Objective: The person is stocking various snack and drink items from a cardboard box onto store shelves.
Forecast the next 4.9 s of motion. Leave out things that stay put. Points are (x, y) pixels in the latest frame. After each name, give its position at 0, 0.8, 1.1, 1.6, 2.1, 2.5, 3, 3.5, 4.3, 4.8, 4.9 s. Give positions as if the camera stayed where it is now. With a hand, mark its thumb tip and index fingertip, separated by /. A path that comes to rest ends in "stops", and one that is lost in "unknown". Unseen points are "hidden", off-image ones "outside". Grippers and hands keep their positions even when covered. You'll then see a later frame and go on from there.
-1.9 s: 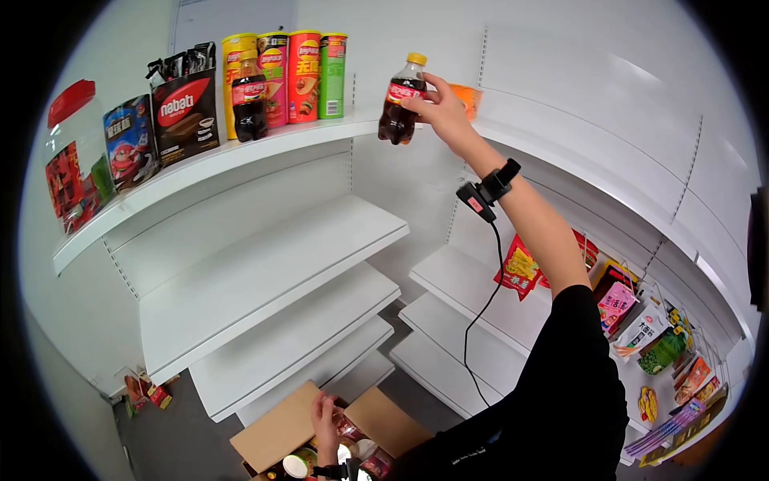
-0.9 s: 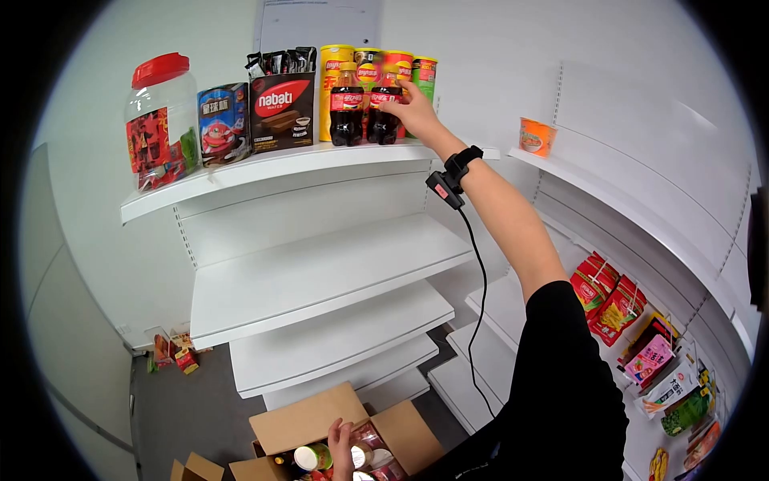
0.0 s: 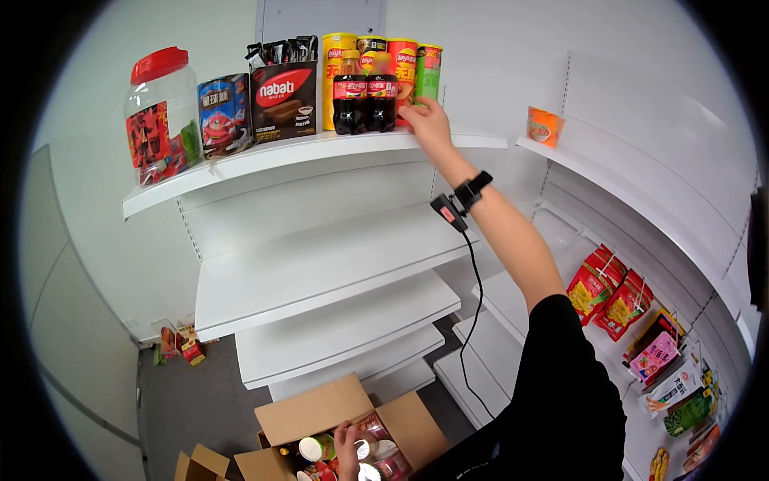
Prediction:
yellow instant noodle cup: (364, 447) (364, 447) (364, 447) (364, 447) (364, 447) (364, 447) (359, 443) (352, 441) (351, 429) (367, 417) (371, 416)
left hand: (351, 429)/(346, 423) (341, 445)/(340, 440) (338, 456)/(337, 454) (344, 465)/(345, 468) (333, 467)/(336, 473) (350, 456)/(337, 461) (368, 441)/(336, 441) (358, 440)/(331, 447) (352, 444)/(328, 432) (375, 443)/(342, 422) (376, 442)/(346, 420)
right hand: (401, 110)/(412, 100) (419, 359)/(419, 362) (418, 403)/(420, 410) (416, 424)/(417, 432) (425, 425)/(423, 433) (431, 424)/(428, 431) (437, 411)/(435, 420) (438, 408)/(435, 416) (387, 416)/(383, 417) (385, 409)/(387, 403) (390, 407)/(392, 401)

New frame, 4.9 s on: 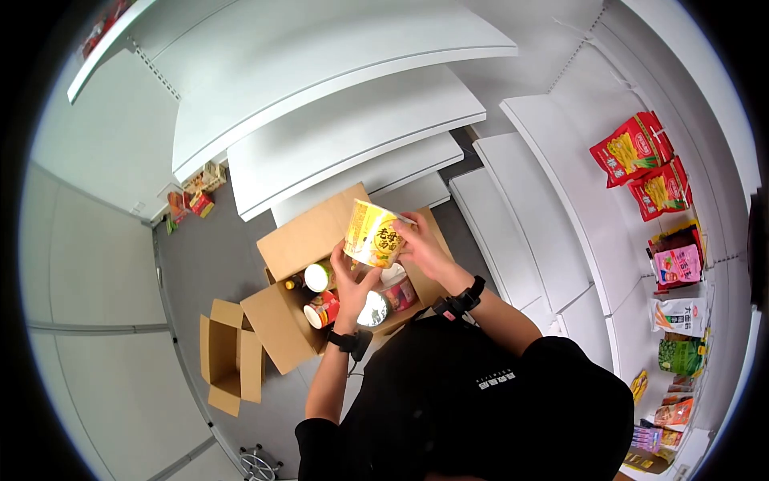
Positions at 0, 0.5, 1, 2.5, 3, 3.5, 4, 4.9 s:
yellow instant noodle cup: (376, 234) (432, 199) (523, 166) hidden outside outside outside hidden
left hand: (379, 269)/(345, 241) (394, 262)/(372, 232) (383, 242)/(373, 225) (391, 211)/(383, 203) (392, 199)/(385, 193) (390, 195)/(384, 190) (395, 195)/(388, 192) (380, 223)/(374, 217)
right hand: (397, 223)/(401, 216) (455, 201)/(463, 186) (545, 173)/(557, 161) unknown

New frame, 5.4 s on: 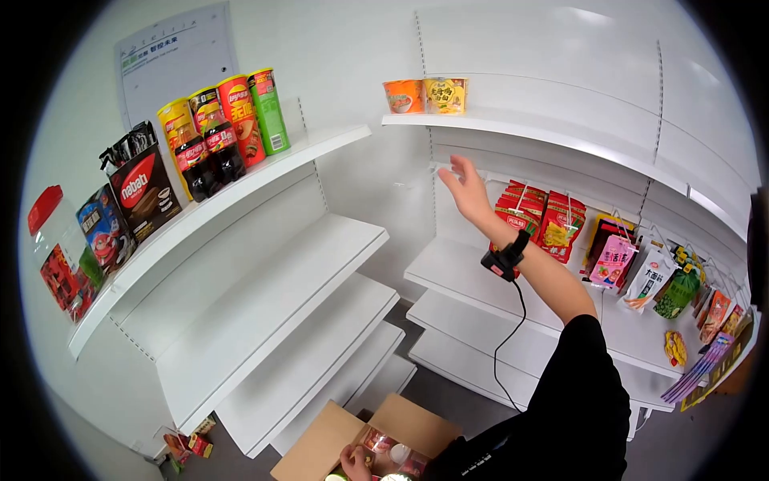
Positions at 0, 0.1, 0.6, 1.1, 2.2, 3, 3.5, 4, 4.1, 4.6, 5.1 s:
green instant noodle cup: hidden outside outside outside outside outside outside (373, 470) (369, 467) (361, 458) (370, 456)
left hand: (357, 449)/(350, 447) (355, 454)/(350, 451) (355, 475)/(349, 474) outside/(354, 480) outside outside outside outside (360, 480)/(364, 479) (351, 477)/(355, 473) (346, 474)/(351, 470)
right hand: (441, 172)/(453, 158) (439, 195)/(448, 182) (425, 308)/(430, 302) (424, 379)/(430, 383) (425, 422)/(432, 427) (427, 413)/(430, 421) (423, 415)/(426, 424) (399, 426)/(400, 434) (395, 430)/(395, 437) (378, 443)/(378, 441) (377, 434)/(376, 440)

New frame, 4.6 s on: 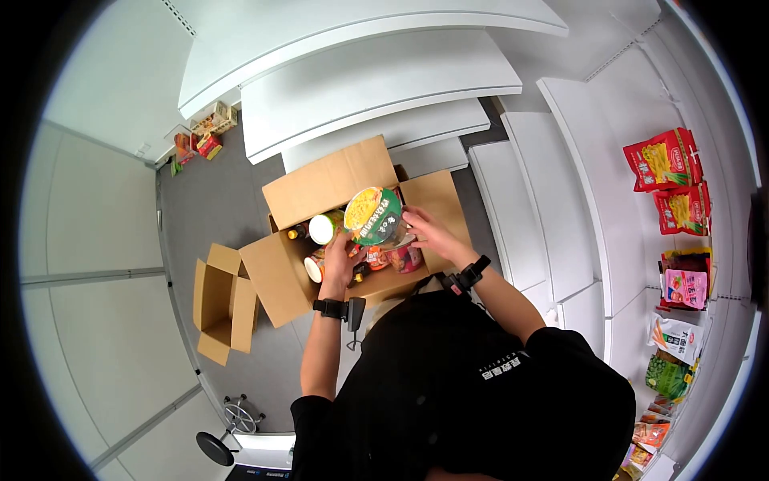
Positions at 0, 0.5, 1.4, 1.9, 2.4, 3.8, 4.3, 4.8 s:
green instant noodle cup: (375, 218) (388, 222) (367, 206) (386, 242) (397, 228) (676, 113) hidden hidden
left hand: (349, 234)/(355, 231) (348, 228)/(355, 226) (328, 217)/(357, 205) (340, 216)/(377, 217) (360, 215)/(386, 215) (387, 197)/(396, 195) (381, 193)/(389, 191) (400, 180)/(408, 181)
right hand: (408, 213)/(405, 210) (418, 202)/(405, 207) (430, 200)/(419, 192) (423, 253)/(396, 219) (427, 241)/(415, 206) (714, 138)/(711, 120) unknown

